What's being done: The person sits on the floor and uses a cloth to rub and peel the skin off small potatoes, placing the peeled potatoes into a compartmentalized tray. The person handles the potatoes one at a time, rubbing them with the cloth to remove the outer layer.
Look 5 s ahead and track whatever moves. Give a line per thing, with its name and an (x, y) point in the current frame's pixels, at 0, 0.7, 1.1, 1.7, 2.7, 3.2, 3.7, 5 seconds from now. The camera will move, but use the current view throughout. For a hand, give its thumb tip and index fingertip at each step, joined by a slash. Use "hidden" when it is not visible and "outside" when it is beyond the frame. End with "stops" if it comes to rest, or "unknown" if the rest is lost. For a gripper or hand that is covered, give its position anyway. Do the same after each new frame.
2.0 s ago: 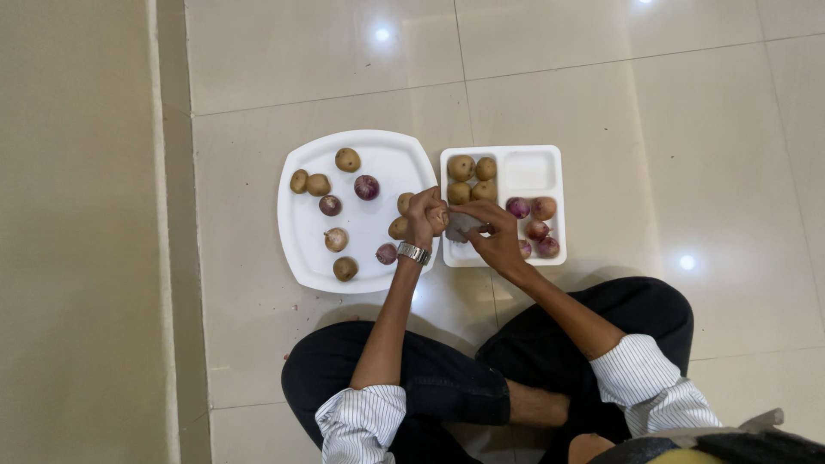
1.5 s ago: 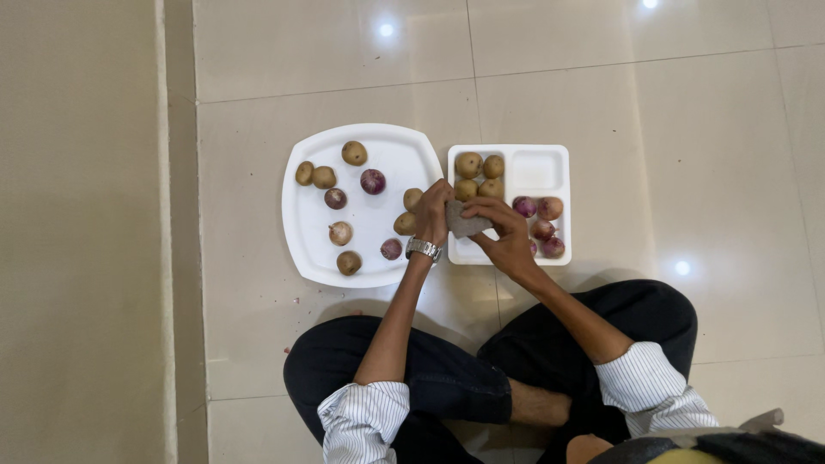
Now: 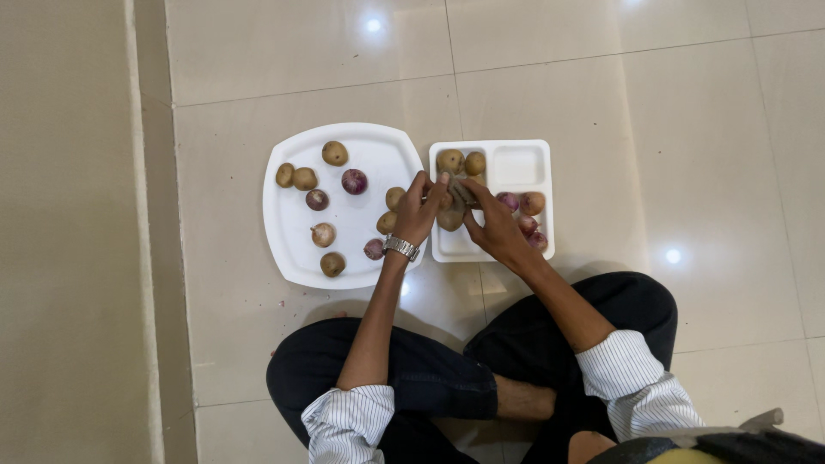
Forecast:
light brown onion: (445, 200) (447, 199) (455, 198) (453, 200) (459, 202) stops
grey cloth: (462, 195) (458, 204) (469, 205) (474, 196) (479, 196) (482, 191) stops
left hand: (446, 177)/(437, 193) (440, 174)/(440, 184) (463, 185)/(447, 194) (462, 217)/(457, 183) (465, 216)/(462, 185) (476, 214)/(461, 189) (467, 201)/(458, 179) (473, 209)/(463, 182)
right hand: (460, 213)/(461, 177) (460, 212)/(456, 180) (468, 203)/(460, 185) (471, 216)/(464, 182) (470, 212)/(468, 186) (476, 203)/(470, 182) (508, 172)/(484, 171) (480, 202)/(476, 179)

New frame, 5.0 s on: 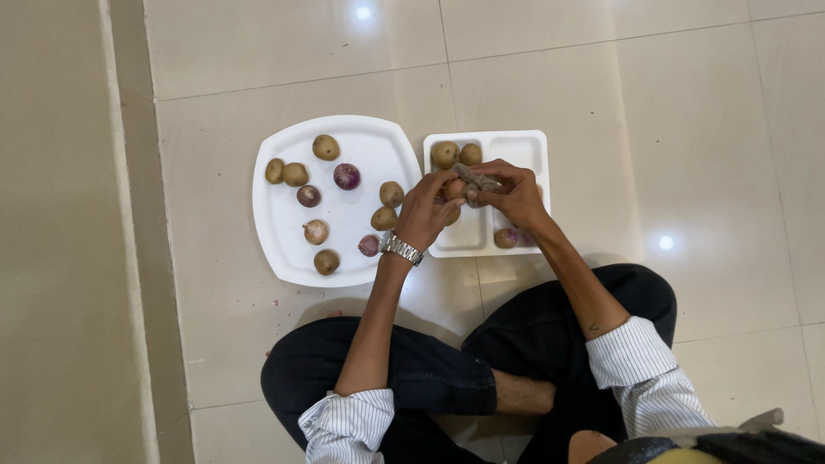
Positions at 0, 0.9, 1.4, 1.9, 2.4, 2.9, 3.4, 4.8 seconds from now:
light brown onion: (454, 189) (447, 186) (440, 188) (435, 201) (443, 183) (451, 186) (447, 204) (439, 202)
grey cloth: (476, 180) (467, 184) (465, 191) (453, 207) (468, 189) (478, 181) (471, 190) (454, 206)
left hand: (465, 201)/(455, 173) (444, 179)/(448, 177) (439, 177)/(440, 180) (433, 173)/(434, 182) (441, 182)/(439, 166) (460, 198)/(454, 171) (443, 178)/(457, 165) (431, 180)/(446, 188)
right hand: (472, 193)/(468, 170) (465, 200)/(463, 172) (460, 208)/(457, 183) (455, 216)/(449, 192) (464, 201)/(461, 177) (477, 188)/(473, 172) (467, 194)/(466, 182) (455, 210)/(456, 190)

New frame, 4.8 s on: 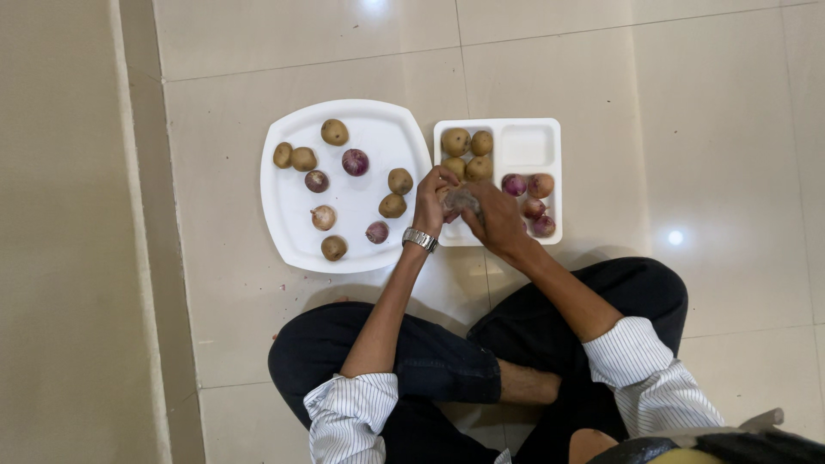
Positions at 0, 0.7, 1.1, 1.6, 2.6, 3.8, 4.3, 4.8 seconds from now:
grey cloth: (462, 201) (455, 212) (481, 191) (469, 198) (460, 203) (464, 202) (467, 202) (479, 186)
left hand: (439, 175)/(453, 184) (446, 181)/(442, 193) (453, 181)/(453, 187) (453, 179)/(460, 183) (435, 182)/(429, 196) (427, 178)/(426, 194) (428, 178)/(431, 189) (436, 174)/(441, 190)
right hand: (462, 206)/(464, 185) (457, 220)/(459, 199) (473, 193)/(478, 184) (467, 196)/(472, 180) (455, 215)/(462, 198) (462, 204)/(468, 188) (460, 205)/(465, 192) (469, 193)/(469, 185)

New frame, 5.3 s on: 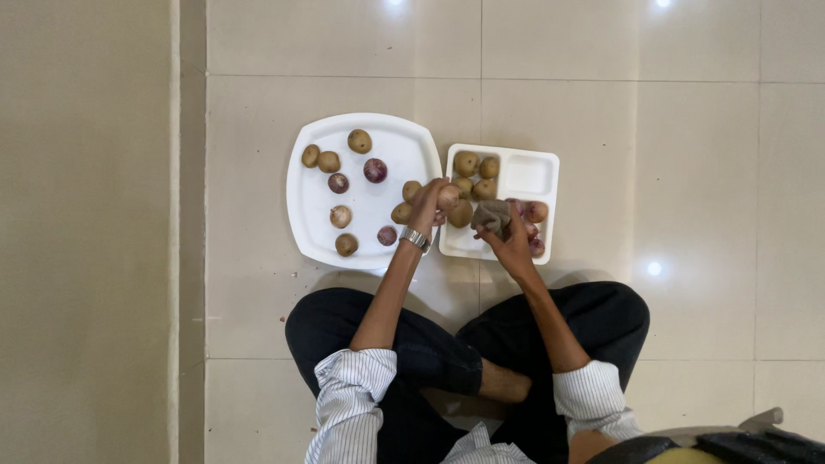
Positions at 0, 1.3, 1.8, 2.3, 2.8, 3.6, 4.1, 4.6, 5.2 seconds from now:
light brown onion: (449, 197) (510, 342) (475, 304) (407, 278) (432, 261) (460, 242) (450, 243) (451, 247) (453, 240)
grey cloth: (491, 218) hidden hidden hidden (493, 247) (476, 255) (464, 262) (473, 253) (467, 258)
left hand: (442, 181)/(451, 193) (497, 334)/(522, 322) (468, 283)/(486, 294) (396, 261)/(413, 264) (465, 228)/(469, 242) (456, 227)/(466, 236) (445, 227)/(456, 234) (444, 233)/(451, 239) (446, 223)/(457, 231)
right hand: (478, 228)/(484, 208) (477, 289)/(476, 275) (486, 304)/(489, 293) (398, 283)/(393, 271) (491, 252)/(499, 233) (476, 258)/(480, 238) (467, 266)/(466, 243) (470, 258)/(470, 236) (466, 264)/(466, 241)

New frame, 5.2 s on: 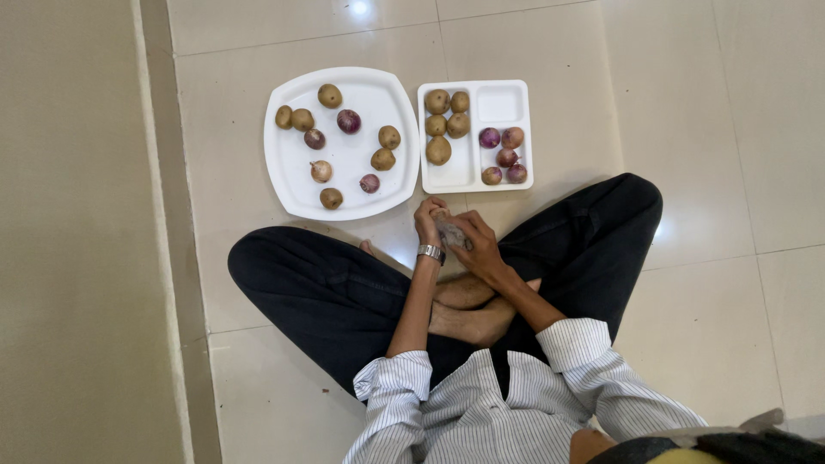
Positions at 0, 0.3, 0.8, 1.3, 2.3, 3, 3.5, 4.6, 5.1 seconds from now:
light brown onion: (438, 215) (440, 214) (437, 217) (449, 209) (456, 198) (453, 208) (456, 197) stops
grey cloth: (452, 233) (455, 230) (453, 235) (471, 207) (472, 195) (469, 204) (468, 187) (475, 198) (489, 190)
left hand: (430, 198)/(442, 204) (432, 200)/(440, 206) (429, 203)/(437, 206) (447, 192)/(450, 199) (464, 204)/(454, 189) (454, 197)/(452, 211) (456, 200)/(454, 199) (459, 200)/(458, 186) (465, 204)/(457, 185)
right hand: (453, 240)/(450, 216) (457, 233)/(456, 210) (453, 240)/(450, 213) (468, 215)/(471, 194) (468, 208)/(466, 184) (463, 220)/(457, 188) (465, 204)/(465, 176) (467, 211)/(467, 179) (481, 194)/(484, 182)

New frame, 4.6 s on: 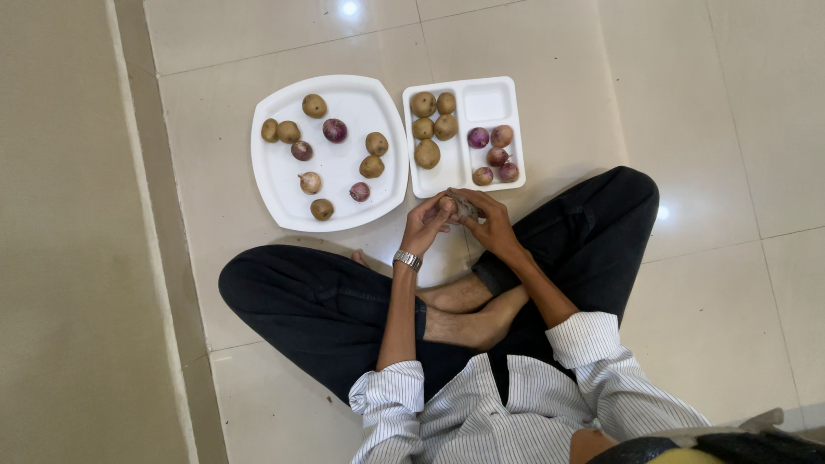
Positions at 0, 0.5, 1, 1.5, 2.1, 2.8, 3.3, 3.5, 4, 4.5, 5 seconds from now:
grey cloth: (464, 206) (478, 195) (463, 197) (464, 205) (466, 206) (463, 198) (481, 198) (479, 187) (468, 200) stops
left hand: (449, 207)/(447, 191) (455, 211)/(446, 191) (450, 208)/(443, 190) (441, 202)/(446, 204) (429, 197)/(443, 191) (460, 212)/(446, 194) (459, 209)/(445, 191) stops
right hand: (457, 219)/(455, 187) (470, 199)/(473, 187) (455, 219)/(454, 186) (452, 222)/(455, 197) (459, 208)/(461, 204) (453, 210)/(450, 185) (471, 197)/(472, 191) (473, 187)/(469, 178) (452, 215)/(457, 189) (459, 207)/(458, 184) (453, 208)/(460, 190)

